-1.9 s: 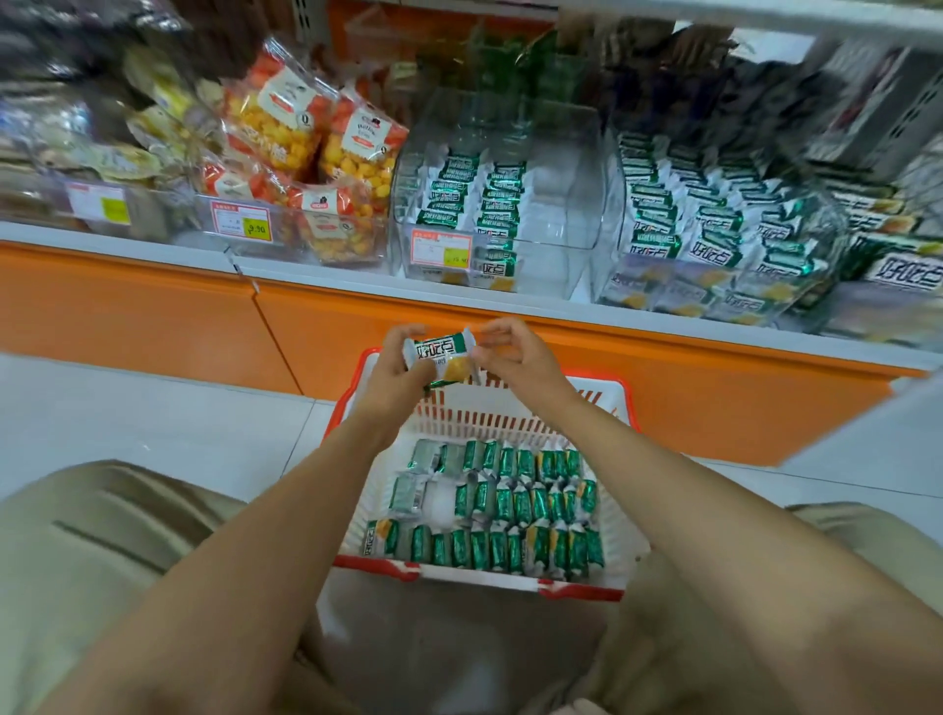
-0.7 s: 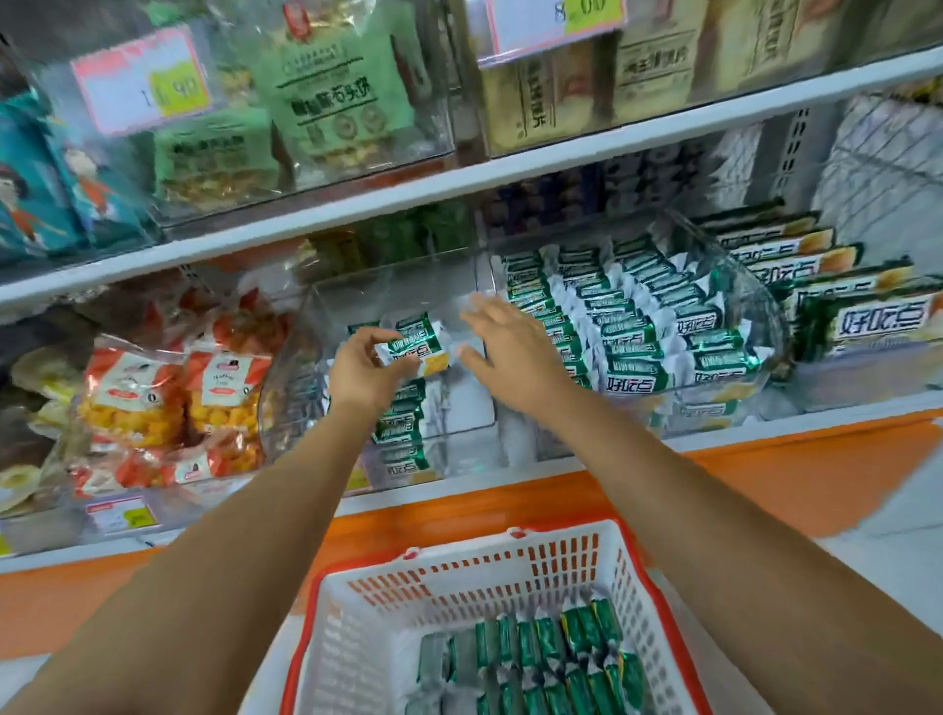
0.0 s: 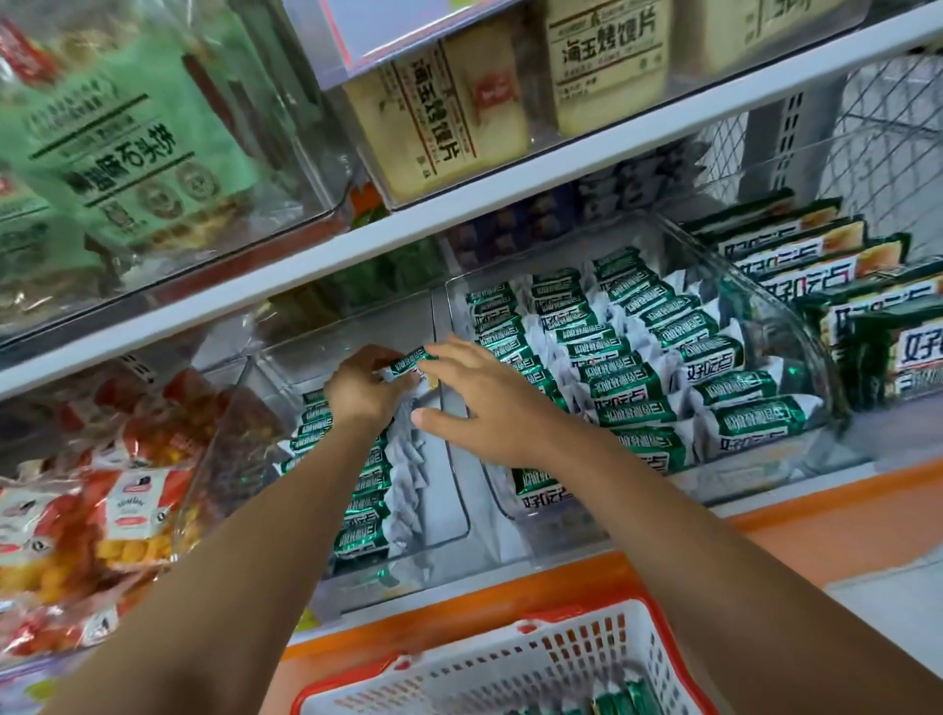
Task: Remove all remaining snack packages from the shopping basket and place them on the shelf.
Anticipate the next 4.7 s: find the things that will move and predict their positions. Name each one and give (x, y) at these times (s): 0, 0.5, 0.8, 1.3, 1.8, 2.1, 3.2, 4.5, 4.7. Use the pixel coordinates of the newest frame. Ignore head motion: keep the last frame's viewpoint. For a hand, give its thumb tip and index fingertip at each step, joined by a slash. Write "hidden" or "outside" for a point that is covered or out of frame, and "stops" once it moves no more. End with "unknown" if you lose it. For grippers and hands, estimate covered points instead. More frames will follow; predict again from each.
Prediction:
green and white snack packet: (408, 363) (410, 364) (412, 362) (419, 362) (432, 371) stops
green and white snack packet: hidden hidden hidden hidden hidden hidden hidden outside (573, 712)
left hand: (417, 372)/(402, 357) (417, 367)/(414, 353) (416, 372)/(414, 356) (416, 370)/(407, 354) (407, 382)/(415, 370) (398, 382)/(401, 372) (469, 702)/(473, 696) (585, 697)/(587, 707) (523, 693)/(539, 702)
right hand: (414, 408)/(417, 353) (418, 398)/(417, 361) (417, 401)/(411, 362) (422, 401)/(417, 366) (423, 398)/(416, 368) (421, 398)/(416, 361) (583, 688)/(580, 680) outside/(629, 679) outside/(589, 677)

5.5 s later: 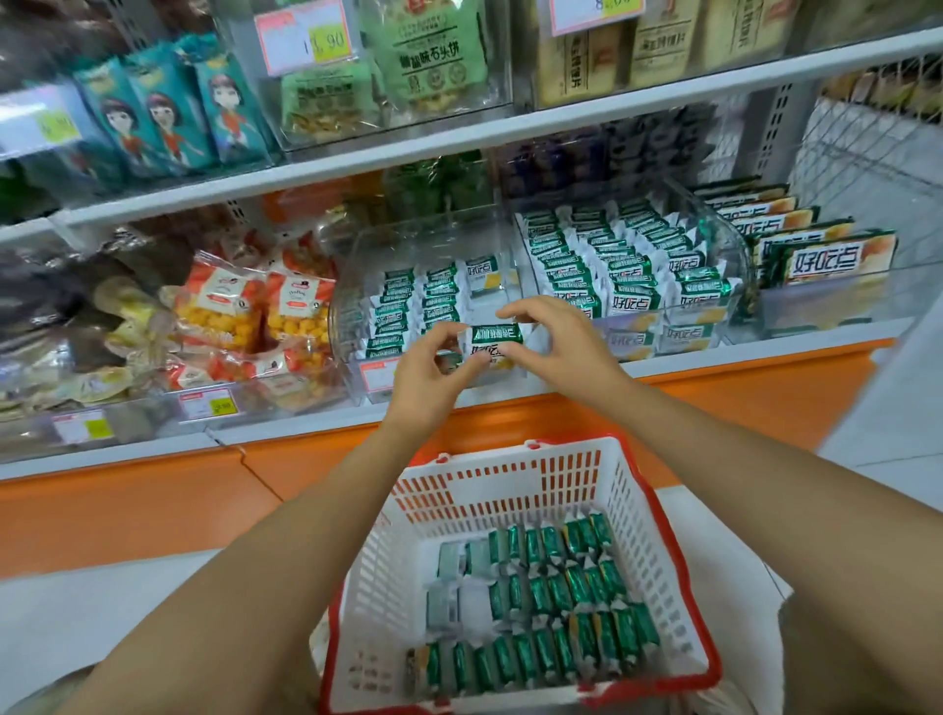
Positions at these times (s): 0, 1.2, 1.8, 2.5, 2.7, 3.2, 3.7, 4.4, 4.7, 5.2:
green and white snack packet: (495, 342) (479, 274) stops
green and white snack packet: hidden hidden hidden hidden hidden hidden hidden (584, 503) (555, 457) (534, 389)
left hand: (492, 350)/(478, 341) (478, 275)/(463, 261) (479, 282)/(464, 271) (473, 267)/(467, 269) (476, 270)/(477, 275) (552, 404)/(552, 411) (604, 581)/(602, 579) (562, 491)/(557, 503) (524, 450)/(529, 456) (526, 407)/(521, 392)
right hand: (498, 343)/(496, 316) (501, 265)/(505, 239) (503, 265)/(505, 238) (504, 253)/(506, 231) (517, 256)/(511, 245) (588, 448)/(584, 422) (616, 489)/(614, 459) (599, 494)/(594, 465) (567, 468)/(577, 434) (535, 403)/(540, 359)

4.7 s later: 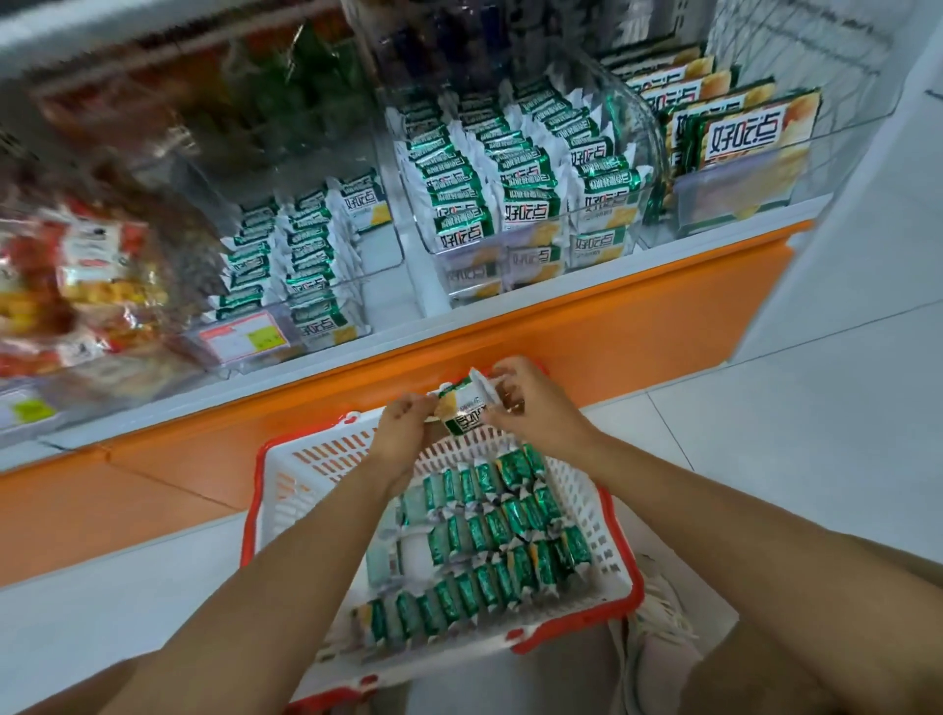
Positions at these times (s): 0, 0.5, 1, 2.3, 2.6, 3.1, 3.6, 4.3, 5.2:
green and white snack packet: (466, 402) (420, 334) (346, 229) (369, 215) stops
left hand: (433, 400)/(438, 405) (409, 360)/(403, 341) (327, 238)/(319, 227) (368, 220)/(344, 206) (368, 217)/(339, 203) (358, 219)/(350, 230) (486, 371)/(476, 384) (536, 538)/(526, 541) (450, 422)/(464, 424)
right hand: (477, 415)/(486, 374) (414, 356)/(416, 298) (352, 220)/(353, 163) (360, 191)/(369, 134) (359, 191)/(367, 135) (391, 196)/(381, 168) (550, 404)/(537, 366) (550, 431)/(546, 390) (481, 414)/(476, 386)

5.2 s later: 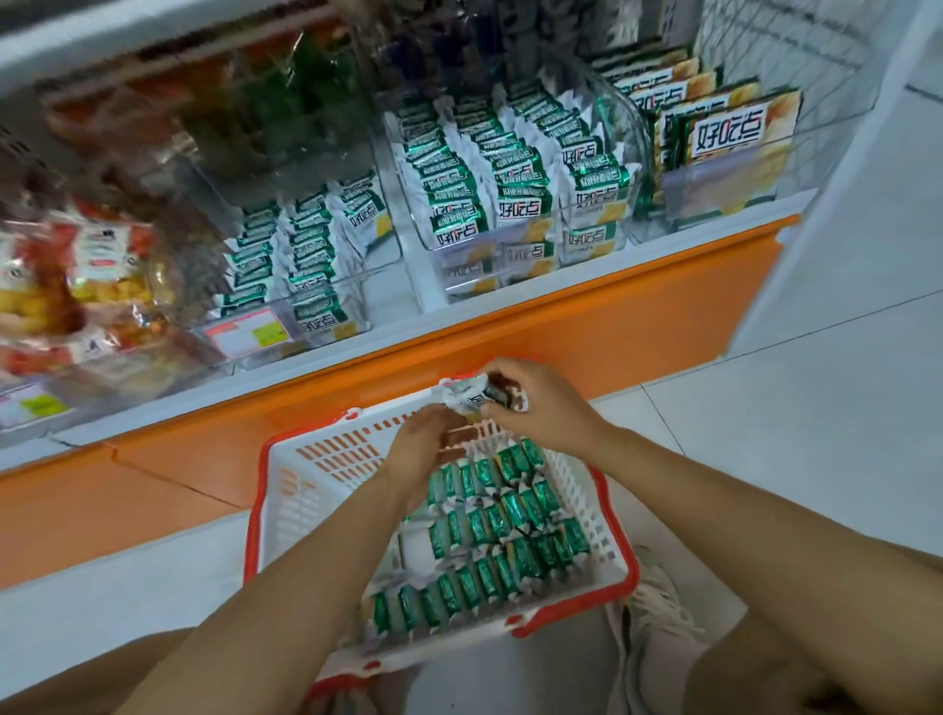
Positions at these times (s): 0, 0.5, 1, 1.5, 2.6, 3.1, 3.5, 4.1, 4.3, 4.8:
green and white snack packet: (480, 395) (376, 273) (340, 203) (366, 221) stops
green and white snack packet: hidden hidden hidden hidden hidden hidden hidden hidden (507, 508) (462, 421)
left hand: (449, 415)/(463, 417) (366, 293)/(352, 254) (334, 206)/(317, 190) (366, 227)/(349, 211) (337, 220)/(327, 216) (402, 312)/(405, 310) (498, 476)/(497, 477) (508, 524)/(501, 529) (486, 482)/(483, 493) (431, 433)/(445, 430)
right hand: (479, 405)/(473, 378) (377, 280)/(370, 233) (378, 191)/(375, 149) (355, 184)/(362, 140) (360, 193)/(359, 152) (461, 326)/(449, 320) (535, 407)/(530, 372) (529, 416)/(526, 387) (535, 428)/(513, 402) (471, 429)/(460, 401)

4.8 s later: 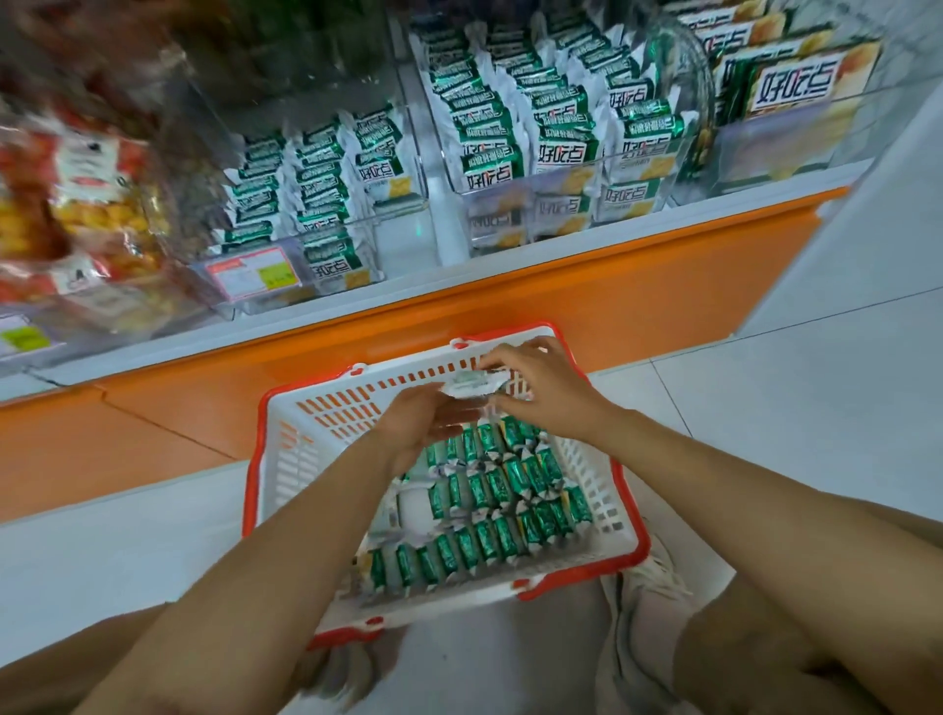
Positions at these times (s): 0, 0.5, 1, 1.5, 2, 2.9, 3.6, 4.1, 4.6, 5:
green and white snack packet: (476, 383) (436, 315) (357, 157) (385, 176) stops
green and white snack packet: hidden hidden hidden hidden hidden hidden hidden hidden (528, 420) (490, 377)
left hand: (443, 394)/(456, 392) (423, 328)/(420, 302) (347, 160)/(320, 162) (382, 183)/(359, 167) (385, 179)/(355, 158) (384, 195)/(394, 201) (540, 463)/(538, 462) (566, 481)/(560, 483) (500, 414)/(505, 420) (470, 390)/(487, 400)
right hand: (487, 392)/(477, 363) (435, 321)/(430, 285) (399, 159)/(398, 91) (398, 153)/(399, 86) (404, 153)/(405, 99) (463, 248)/(452, 218) (549, 406)/(555, 358) (552, 407)/(552, 370) (543, 423)/(536, 381) (501, 392)/(496, 360)

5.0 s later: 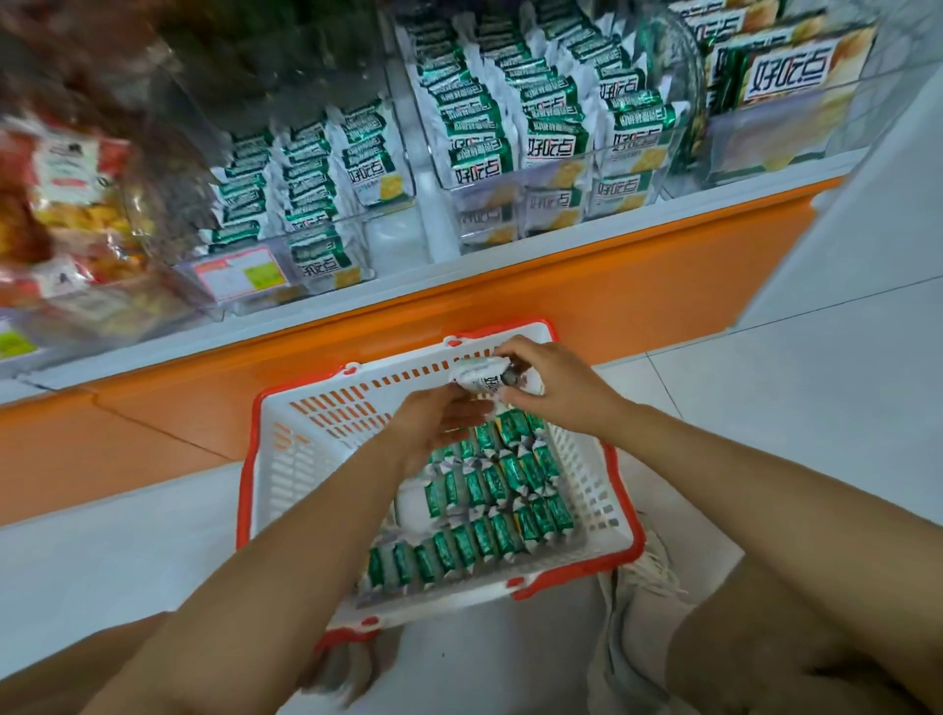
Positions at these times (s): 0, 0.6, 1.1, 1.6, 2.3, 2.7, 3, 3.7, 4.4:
green and white snack packet: (483, 374) (410, 269) (338, 149) (375, 182) (376, 182) (378, 189) stops
left hand: (463, 388)/(481, 397) (408, 279)/(395, 266) (337, 149)/(305, 123) (375, 185)/(351, 167) (365, 179)/(339, 170) (344, 168)/(359, 161) (437, 270)/(448, 269) (481, 450)/(479, 444) (483, 454)/(486, 458)
right hand: (494, 389)/(489, 357) (411, 280)/(407, 237) (376, 154)/(373, 79) (384, 163)/(379, 94) (385, 158)/(379, 101) (440, 196)/(424, 184) (502, 325)/(494, 289) (523, 370)/(523, 333) (526, 376)/(525, 346)

